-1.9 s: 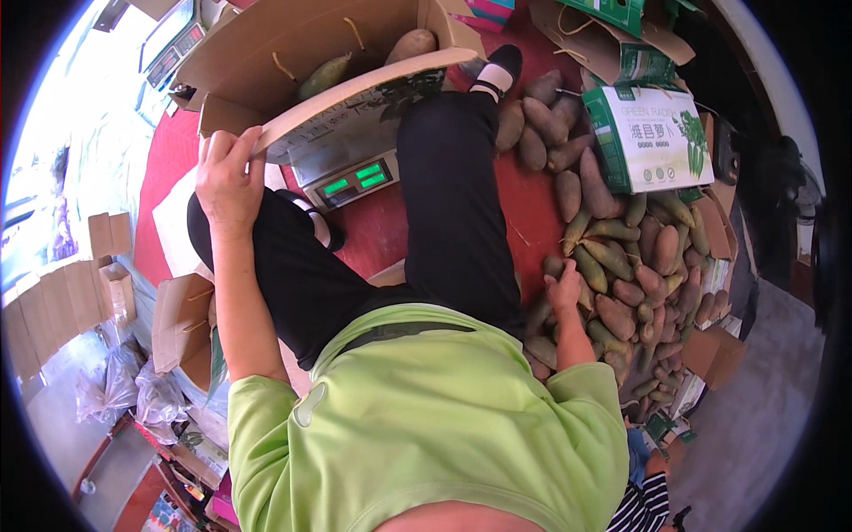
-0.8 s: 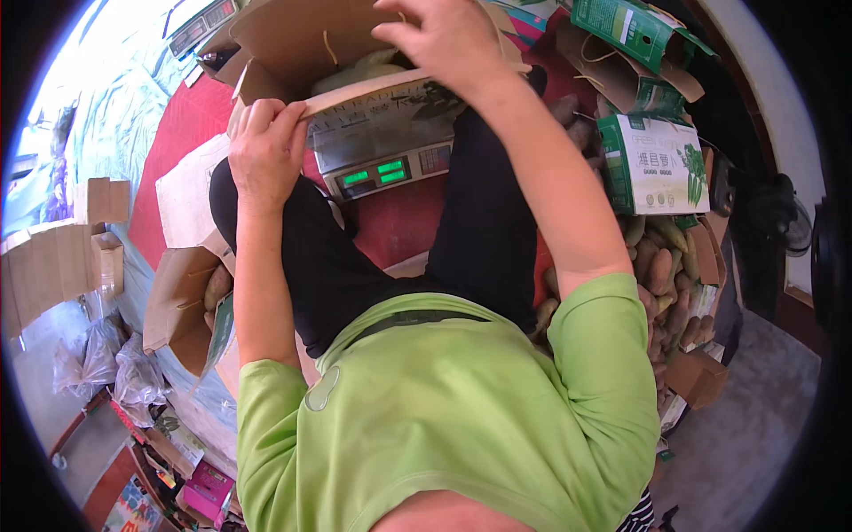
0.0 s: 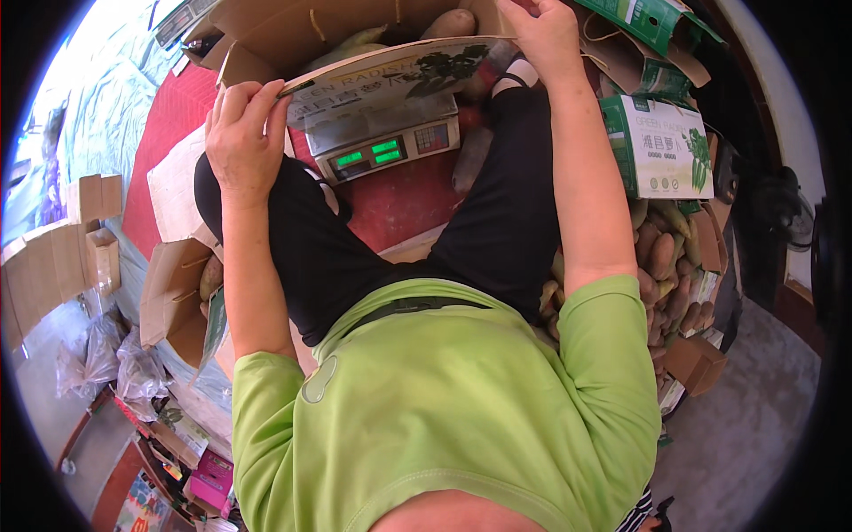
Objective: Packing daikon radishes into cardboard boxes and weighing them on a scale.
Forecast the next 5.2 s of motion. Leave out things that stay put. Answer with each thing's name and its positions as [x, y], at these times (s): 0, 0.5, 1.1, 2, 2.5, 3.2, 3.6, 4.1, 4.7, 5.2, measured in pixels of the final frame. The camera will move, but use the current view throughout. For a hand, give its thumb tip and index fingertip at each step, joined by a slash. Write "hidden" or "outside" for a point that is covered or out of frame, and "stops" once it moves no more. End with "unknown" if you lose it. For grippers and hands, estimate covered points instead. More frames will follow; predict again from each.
green radish gift box with brown side flaps: [370, 56] [361, 55] [371, 61] [361, 58] [367, 53] [376, 46] [382, 46] [369, 57] [370, 41] [358, 33]
green radish gift box with brown side flaps: [181, 301] [181, 301] [193, 302] [199, 304] [238, 346] [255, 371] [258, 368] [280, 406] [161, 401] [161, 401]
left hand: [285, 97]/[280, 82] [280, 95]/[268, 71] [231, 254]/[212, 252] [226, 233]/[228, 249] [293, 329]/[282, 336] [231, 403]/[212, 401] [230, 405]/[231, 416] [275, 449]/[279, 446] [154, 320]/[147, 318] [231, 60]/[223, 87]
right hand: [505, 2]/outside [510, 13]/[514, 1] [517, 7]/[512, 2] [511, 12]/[504, 12] [513, 15]/[504, 16] [520, 10]/[509, 12] [519, 6]/[509, 8] [508, 14]/[499, 14] [525, 5]/[520, 2] outside/[527, 2]

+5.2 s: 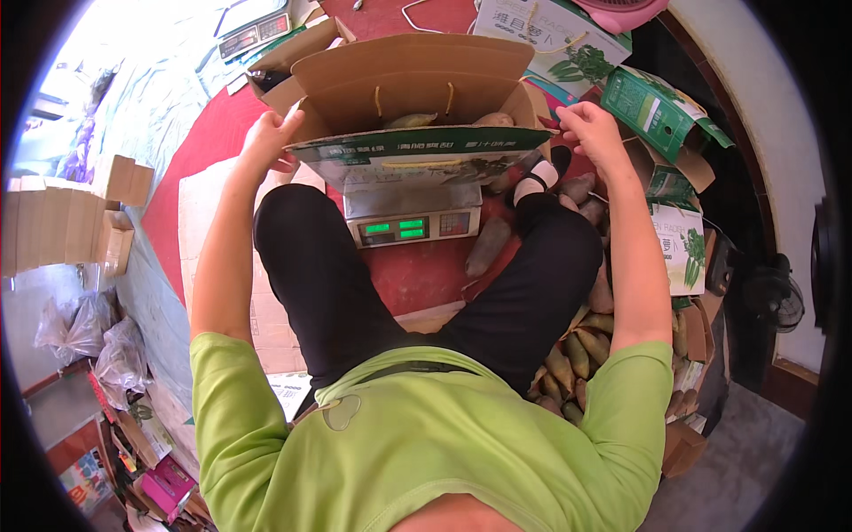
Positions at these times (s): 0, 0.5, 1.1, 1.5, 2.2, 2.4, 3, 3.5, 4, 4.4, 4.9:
green radish gift box with brown side flaps: [415, 117] [410, 120] [381, 121] [227, 199] [253, 368] [256, 370] [208, 370] stops
green radish gift box with green side flaps: [655, 110] [655, 110] [655, 110] [655, 110] [655, 110] [655, 110] [655, 110] [655, 110] [666, 114] [662, 111] [675, 125]
left hand: [301, 111]/[286, 133] [308, 124]/[294, 143] [280, 140]/[275, 153] [178, 238]/[183, 250] [197, 383]/[200, 391] [180, 372]/[184, 374] [163, 283]/[160, 275] [387, 178]/[391, 168] [381, 176]/[381, 167] [375, 176]/[374, 170] [376, 179]/[373, 172]
right hand: [558, 109]/[563, 117] [518, 114]/[537, 126] [503, 88]/[521, 101] [328, 101]/[357, 109] [278, 340]/[294, 343] [257, 311]/[267, 305] [428, 101]/[427, 106] [626, 170]/[621, 170] [664, 153]/[671, 154] [659, 133]/[669, 135] [695, 156]/[692, 153]

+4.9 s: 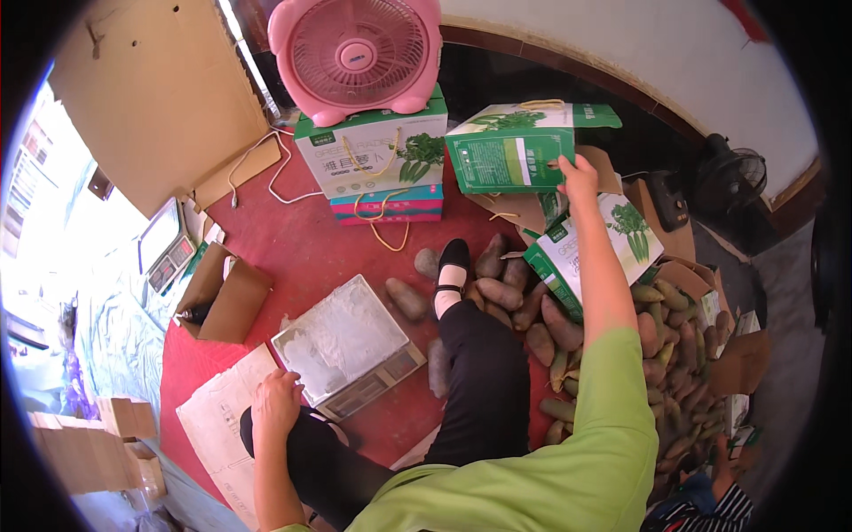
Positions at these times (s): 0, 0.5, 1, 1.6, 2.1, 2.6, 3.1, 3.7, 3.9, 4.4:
green radish gift box with green side flaps: [522, 146] [466, 238] [290, 334] [301, 336] [295, 331] [300, 327] [307, 322] [296, 320] [297, 316] [300, 329]
left hand: [300, 387]/[296, 382] [288, 395]/[285, 388] [266, 407]/[264, 402] [249, 404]/[243, 398] [253, 407]/[246, 398] [253, 396]/[249, 388] [256, 383]/[251, 373] [246, 384]/[241, 368] [251, 377]/[246, 361] [254, 382]/[248, 369]
right hand: [559, 157]/[556, 156] [568, 194]/[556, 192] [346, 350]/[342, 346] [390, 301]/[407, 288] [379, 272]/[384, 259] [484, 264]/[483, 256] [514, 434]/[515, 435] [540, 426]/[544, 421] [581, 416]/[590, 409] [591, 407]/[591, 406]

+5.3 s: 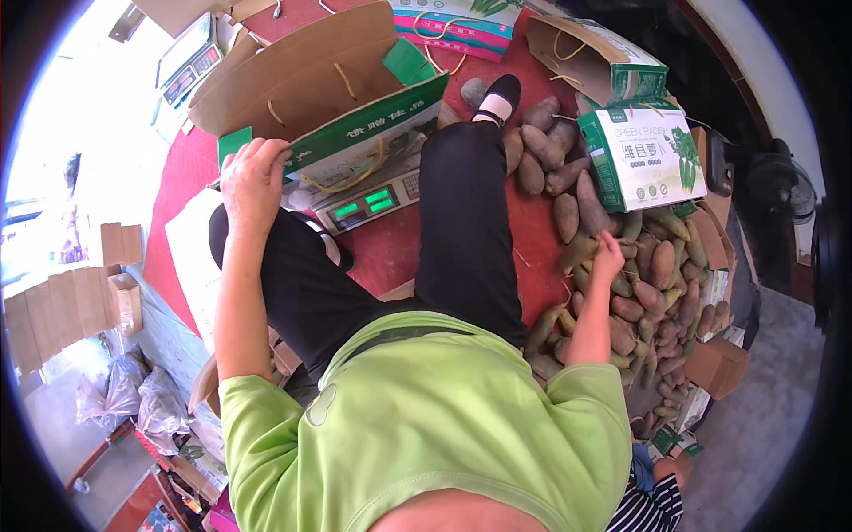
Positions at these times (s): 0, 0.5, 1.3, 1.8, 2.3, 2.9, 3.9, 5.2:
green radish gift box with green side flaps: [326, 113] [323, 103] [343, 99] [343, 102] [339, 101] [340, 105] [325, 107] [353, 100]
green radish: [580, 251] [523, 34] hidden hidden hidden hidden hidden hidden
slender green radish: [542, 330] [542, 330] [542, 330] [542, 330] [531, 317] [524, 328] [488, 12] hidden
curved green radish: [566, 321] [566, 321] [566, 321] [566, 321] [566, 321] [566, 321] [566, 321] [541, 333]
right hand: [602, 241]/[604, 231] [600, 24]/[586, 6] [492, 79]/[485, 67] [532, 323]/[533, 320] [506, 309]/[524, 293] [509, 307]/[521, 298] [546, 14]/outside [550, 320]/[554, 316]

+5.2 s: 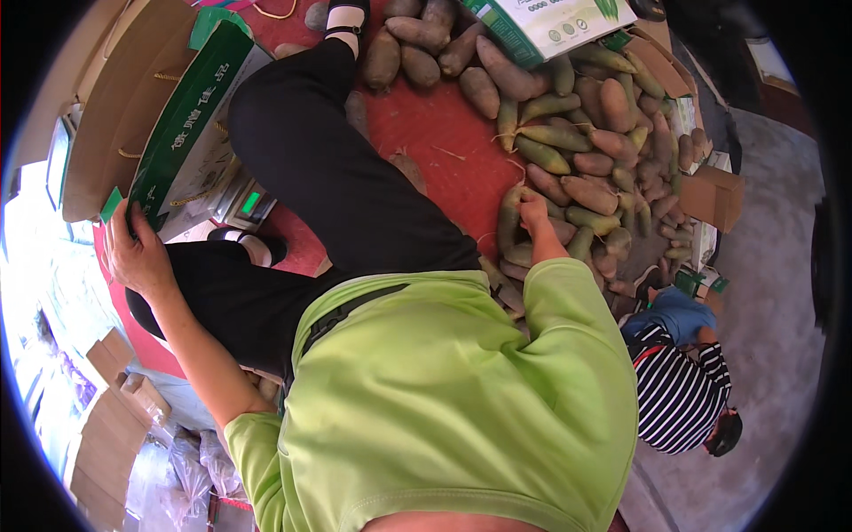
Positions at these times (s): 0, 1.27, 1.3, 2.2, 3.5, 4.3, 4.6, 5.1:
green radish gift box with green side flaps: [166, 120] [162, 148] [160, 142] [146, 153] [158, 159] [154, 162] [151, 164] [148, 168]
curved green radish: [509, 219] [492, 224] [491, 218] hidden hidden hidden hidden hidden
long green radish: hidden hidden hidden hidden [537, 255] [505, 205] [463, 110] outside
right hand: [512, 203]/[515, 197] [486, 178]/[481, 190] [490, 175]/[484, 187] unknown

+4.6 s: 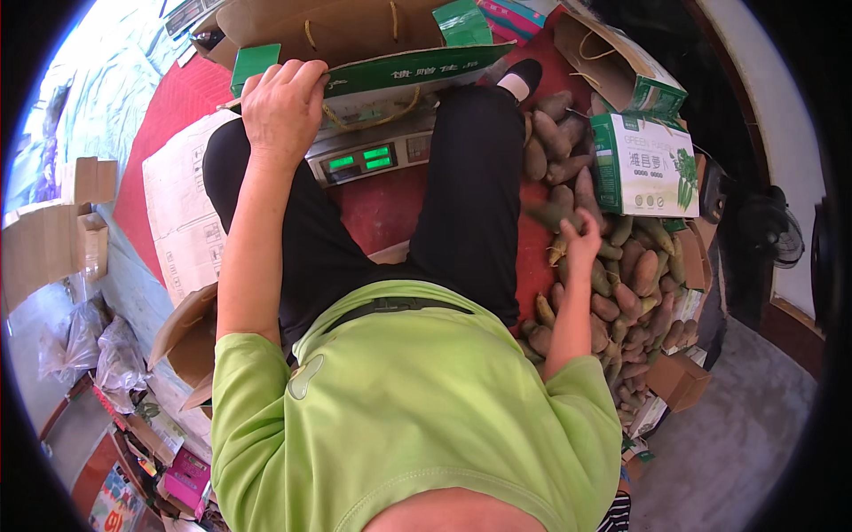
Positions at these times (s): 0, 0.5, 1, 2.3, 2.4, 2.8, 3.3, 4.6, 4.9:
green radish gift box with green side flaps: [366, 60] [363, 60] [370, 59] [369, 42] [375, 41] [368, 71] [374, 60] [335, 39] [329, 36]
long green radish: [554, 217] [550, 18] hidden hidden hidden hidden hidden hidden hidden
green radish: [569, 363] [569, 363] [569, 363] [569, 363] [567, 378] [559, 365] [565, 339] [331, 35] [328, 54]
left hand: [322, 76]/[323, 67] [324, 76]/[323, 69] [318, 78]/[318, 69] [294, 73]/[289, 62] [300, 72]/[297, 60] [311, 73]/[310, 64] [320, 78]/[318, 69] [329, 88]/[329, 82] [327, 87]/[330, 80]
right hand: [563, 221]/[578, 210] [608, 43]/[625, 23] [566, 116]/[570, 105] [551, 338]/[562, 336] [560, 353]/[571, 356] [544, 358]/[556, 367] [548, 344]/[565, 348] [388, 49]/[371, 25] [339, 38]/[326, 21]

